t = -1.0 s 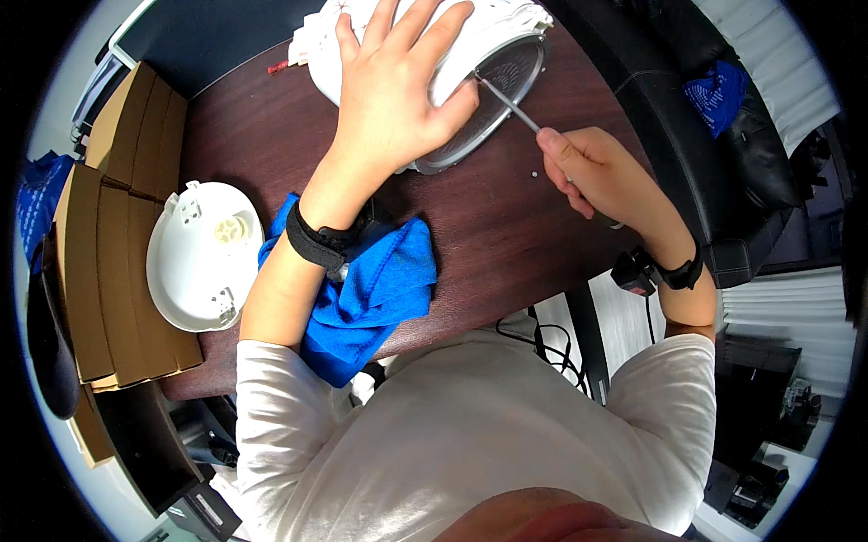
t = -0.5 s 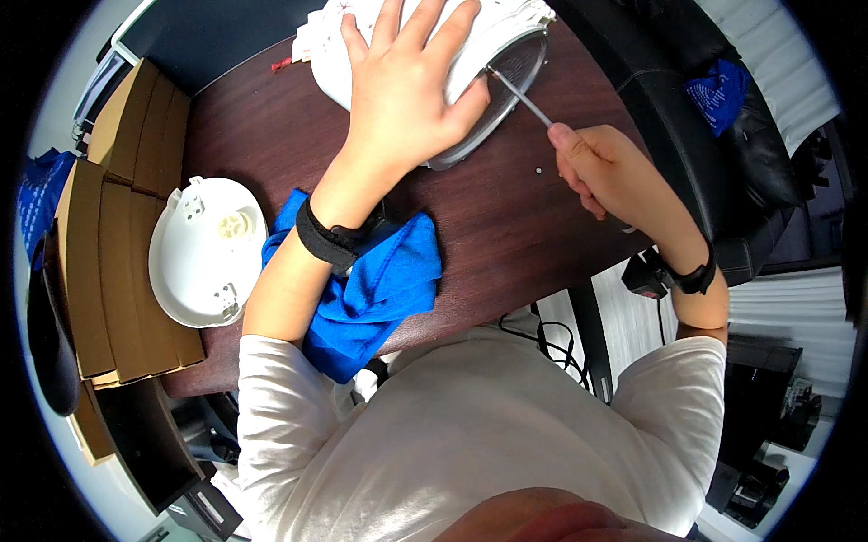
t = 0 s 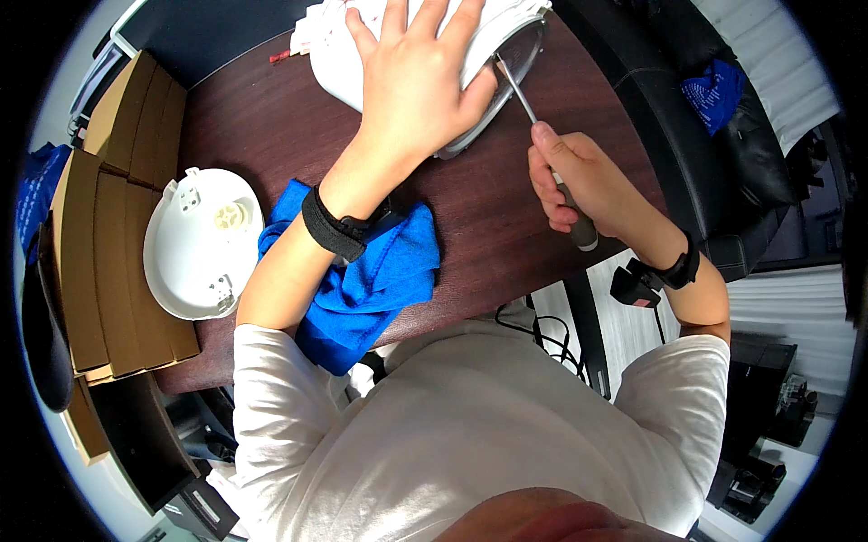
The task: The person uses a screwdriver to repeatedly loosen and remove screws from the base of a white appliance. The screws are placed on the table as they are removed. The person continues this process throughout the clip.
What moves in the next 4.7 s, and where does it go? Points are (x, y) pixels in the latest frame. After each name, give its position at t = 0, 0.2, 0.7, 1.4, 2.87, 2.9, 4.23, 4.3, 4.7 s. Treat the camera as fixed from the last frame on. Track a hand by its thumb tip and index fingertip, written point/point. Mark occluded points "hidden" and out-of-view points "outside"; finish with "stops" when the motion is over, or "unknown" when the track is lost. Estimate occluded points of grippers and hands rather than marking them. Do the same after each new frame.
white appliance with round metal plate: (431, 54) (431, 56) (428, 53) (446, 52) (428, 50) (429, 50) (485, 40) (484, 43) (480, 51)
gray-handled screwdriver: (548, 154) (543, 161) (551, 173) (595, 171) (574, 133) (572, 131) (566, 70) (576, 71) (615, 67)
small silver screw: (537, 163) (537, 163) (537, 163) (537, 163) (545, 140) (544, 136) (539, 61) (550, 59) (607, 43)
left hand: (483, 68)/outside (482, 67)/outside (481, 66)/outside (478, 51)/outside (425, 48)/outside (423, 48)/outside (452, 74)/outside (450, 74)/outside (428, 73)/outside
right hand: (534, 123)/(556, 190) (528, 123)/(550, 191) (533, 117)/(558, 192) (595, 151)/(592, 205) (546, 126)/(552, 150) (546, 120)/(552, 145) (553, 47)/(544, 69) (562, 46)/(548, 67) (619, 38)/(596, 37)

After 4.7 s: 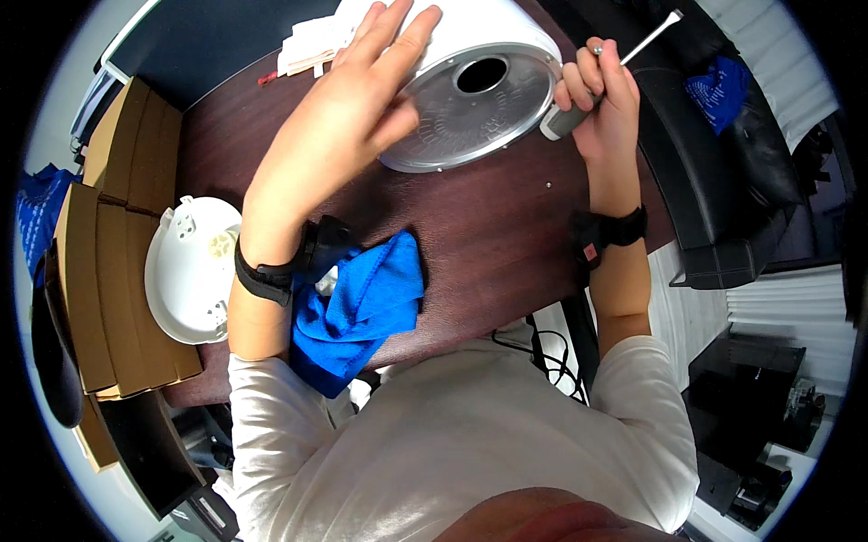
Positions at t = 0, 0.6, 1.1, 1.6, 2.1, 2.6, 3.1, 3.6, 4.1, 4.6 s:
white appliance with round metal plate: (450, 73) (436, 68) (436, 70) (431, 71) (430, 68) (421, 69) (420, 70) (419, 71) (418, 71) hidden
gray-handled screwdriver: (606, 77) (538, 94) (509, 103) (523, 97) (539, 87) (538, 77) (534, 76) (548, 72) (540, 78) (522, 91)
small silver screw: (597, 50) (505, 93) (478, 98) (468, 93) (487, 75) (490, 44) stops
left hand: (398, 100)/(455, 12) (433, 87)/(477, 44) (465, 113)/(467, 88) (458, 103)/(462, 86) (454, 92)/(477, 52) (442, 78)/(455, 13) unknown
right hand: (609, 44)/(584, 45) (516, 79)/(491, 91) (491, 80)/(479, 106) (475, 99)/(466, 105) (490, 81)/(481, 81) (501, 53)/(484, 55) (501, 51)/(482, 63) (505, 57)/(493, 55) (504, 56)/(486, 61) (508, 55)/(476, 69)

